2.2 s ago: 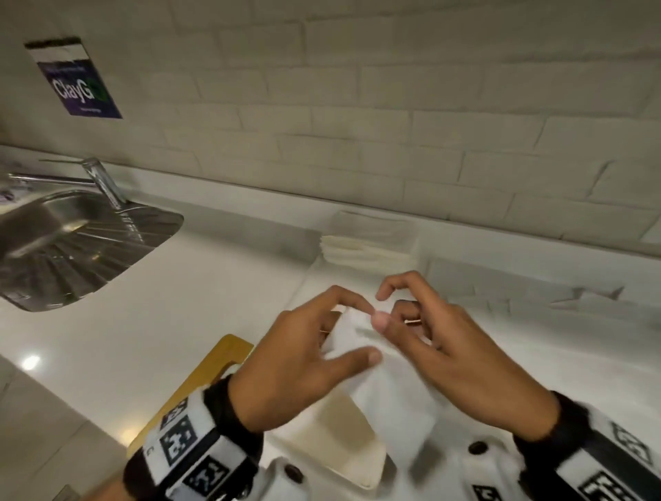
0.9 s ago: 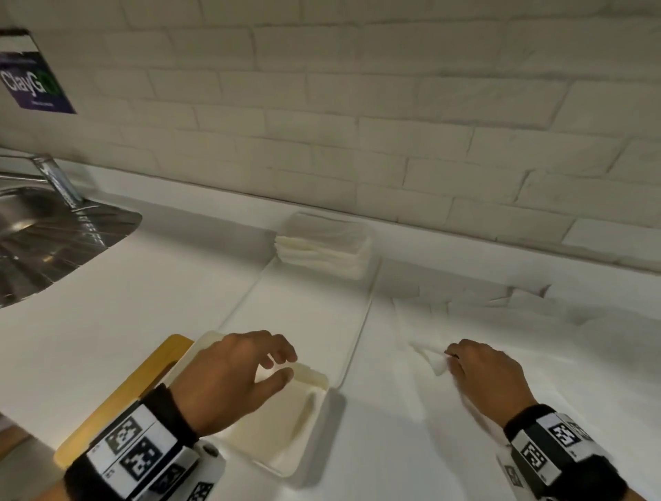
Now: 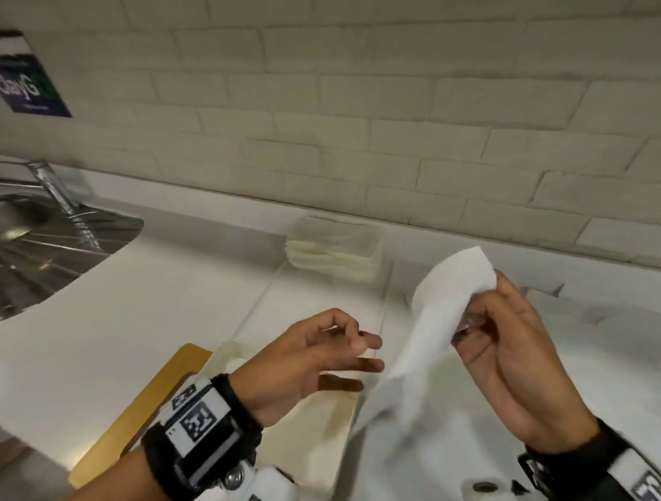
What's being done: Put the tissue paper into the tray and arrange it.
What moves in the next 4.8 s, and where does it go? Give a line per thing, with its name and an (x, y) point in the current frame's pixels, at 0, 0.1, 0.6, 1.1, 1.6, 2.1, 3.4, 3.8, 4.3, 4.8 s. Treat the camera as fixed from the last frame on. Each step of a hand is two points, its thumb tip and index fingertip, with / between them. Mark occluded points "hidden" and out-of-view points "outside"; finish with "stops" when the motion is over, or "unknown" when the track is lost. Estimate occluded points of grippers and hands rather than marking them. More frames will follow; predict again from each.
white tissue sheet: (432, 325) (405, 319) (287, 397) (278, 423) stops
bunch of white tissues: hidden hidden hidden (450, 382) (474, 356) (366, 340) (460, 389) (569, 447) (521, 464) (508, 466)
white tissue sheet: hidden hidden hidden hidden hidden hidden (623, 400) (563, 451) (514, 462) (501, 464)
left hand: (367, 344)/(361, 347) (330, 318)/(351, 343) (257, 365)/(252, 320) (252, 392)/(262, 340) (443, 387)/(426, 287) (369, 287)/(372, 305) (465, 359)/(458, 347) (583, 416)/(555, 397) (508, 399)/(506, 397) (533, 445)/(530, 414)
right hand: (460, 297)/(453, 279) (423, 321)/(412, 301) (354, 400)/(373, 408) (449, 368)/(443, 361) (471, 316)/(481, 341) (471, 479)/(468, 445) outside (624, 396)/(631, 399) (569, 403)/(558, 382) (550, 454)/(541, 424)

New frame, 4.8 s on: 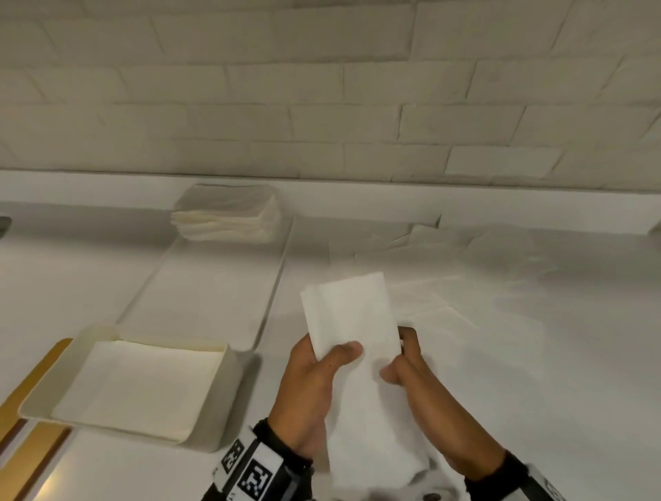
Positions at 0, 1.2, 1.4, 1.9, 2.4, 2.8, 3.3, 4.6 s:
bunch of white tissues: (362, 377) (123, 336) (144, 380) (154, 381) stops
white tissue sheet: (364, 377) (126, 335) (146, 380) (154, 381) stops
bunch of white tissues: hidden hidden hidden hidden (489, 319) (549, 293) (508, 300) (500, 306)
left hand: (363, 352)/(367, 328) (63, 342)/(23, 289) (91, 395)/(85, 319) (117, 383)/(129, 364) (474, 320)/(481, 304) (525, 286)/(517, 284) (498, 293)/(483, 287) (462, 311)/(470, 307)
right hand: (379, 356)/(373, 334) (170, 337)/(141, 308) (177, 374)/(135, 349) (368, 314)/(355, 293) (506, 333)/(497, 326) (600, 274)/(573, 274) (531, 302)/(520, 291) (482, 235)/(470, 257)

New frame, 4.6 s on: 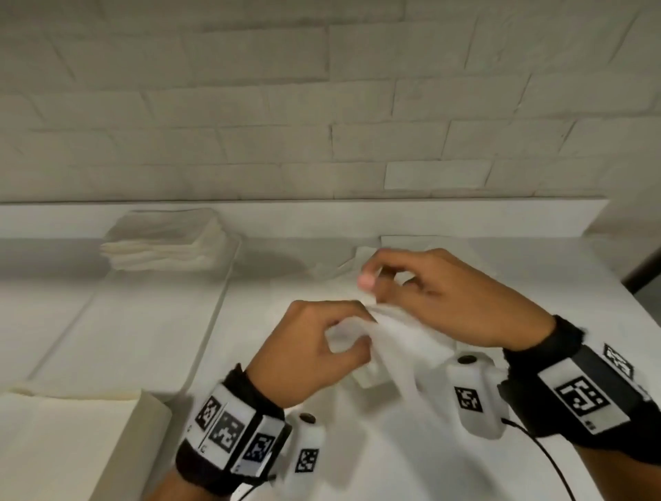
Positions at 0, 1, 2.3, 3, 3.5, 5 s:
bunch of white tissues: (398, 341) (124, 357) (47, 452) (81, 437) stops
bunch of white tissues: hidden hidden hidden hidden (432, 307) (416, 249)
left hand: (370, 344)/(378, 340) (117, 342)/(128, 320) (10, 483)/(29, 438) (84, 389)/(85, 371) (402, 313)/(399, 298) (404, 231)/(391, 226)
right hand: (365, 273)/(366, 291) (148, 384)/(150, 330) (91, 441)/(82, 454) (148, 372)/(152, 362) (470, 335)/(454, 303) (440, 250)/(423, 238)

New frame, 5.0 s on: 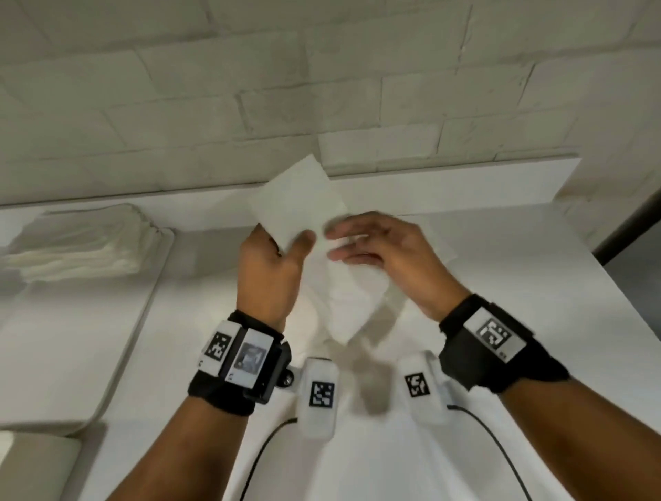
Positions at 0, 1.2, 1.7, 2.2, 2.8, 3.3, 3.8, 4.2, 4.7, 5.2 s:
bunch of white tissues: (322, 248) (360, 229) (381, 217) (432, 235) (386, 282) outside outside outside stops
bunch of white tissues: hidden hidden hidden hidden hidden hidden hidden hidden (155, 293) (69, 323)
left hand: (313, 225)/(301, 218) (350, 220)/(348, 197) (382, 228)/(336, 189) (406, 256)/(420, 240) (386, 289)/(387, 274) outside outside outside (103, 348)/(86, 289) (54, 297)/(67, 303)
right hand: (360, 243)/(338, 231) (400, 180)/(392, 170) (401, 225)/(404, 191) (438, 281)/(444, 252) (416, 305)/(417, 280) outside outside (194, 344)/(183, 323) (165, 271)/(171, 277) (225, 362)/(226, 356)

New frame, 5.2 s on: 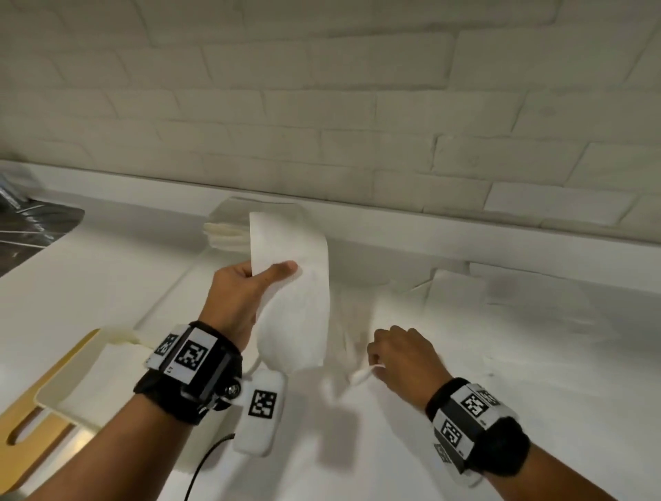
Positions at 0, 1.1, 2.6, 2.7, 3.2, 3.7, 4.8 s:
bunch of white tissues: (292, 289) (260, 341) (366, 340) (370, 349) (246, 287) (148, 352) (180, 381)
left hand: (294, 267)/(290, 274) (247, 332)/(256, 333) (372, 334)/(384, 315) (372, 340)/(385, 315) (260, 307)/(258, 276) (71, 319)/(72, 291) (211, 284)/(242, 283)
right hand: (369, 363)/(367, 358) (375, 374)/(365, 358) (407, 347)/(382, 320) (406, 346)/(384, 314) (338, 301)/(298, 283) (194, 379)/(192, 343) (501, 375)/(484, 341)

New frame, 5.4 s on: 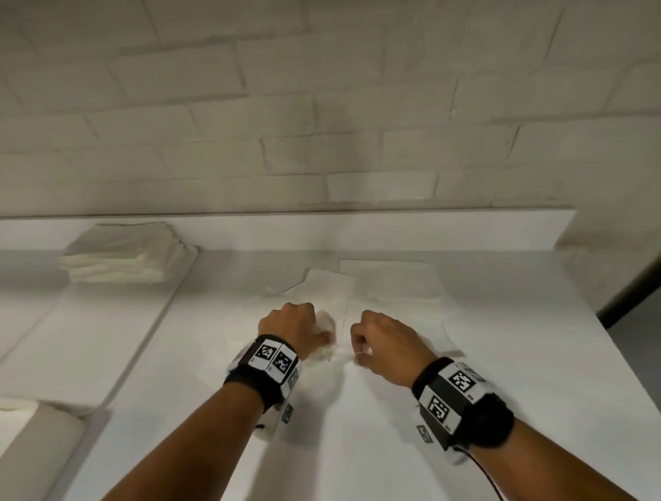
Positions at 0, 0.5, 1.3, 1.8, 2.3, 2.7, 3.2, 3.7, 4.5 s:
bunch of white tissues: (328, 325) (298, 293) (297, 337) (291, 315) (302, 306) (293, 314) (349, 331) (382, 381) (293, 317)
left hand: (332, 333)/(311, 320) (279, 287)/(284, 290) (265, 315)/(280, 303) (260, 306)/(267, 297) (287, 294)/(294, 289) (285, 301)/(285, 301) (341, 312)/(346, 300) (368, 361)/(380, 342) (273, 304)/(277, 289)
right hand: (354, 350)/(359, 351) (413, 256)/(419, 241) (310, 346)/(301, 318) (323, 286)/(316, 268) (348, 257)/(344, 257) (377, 278)/(373, 277) (370, 310)/(350, 297) (395, 362)/(398, 330) (330, 344)/(345, 312)

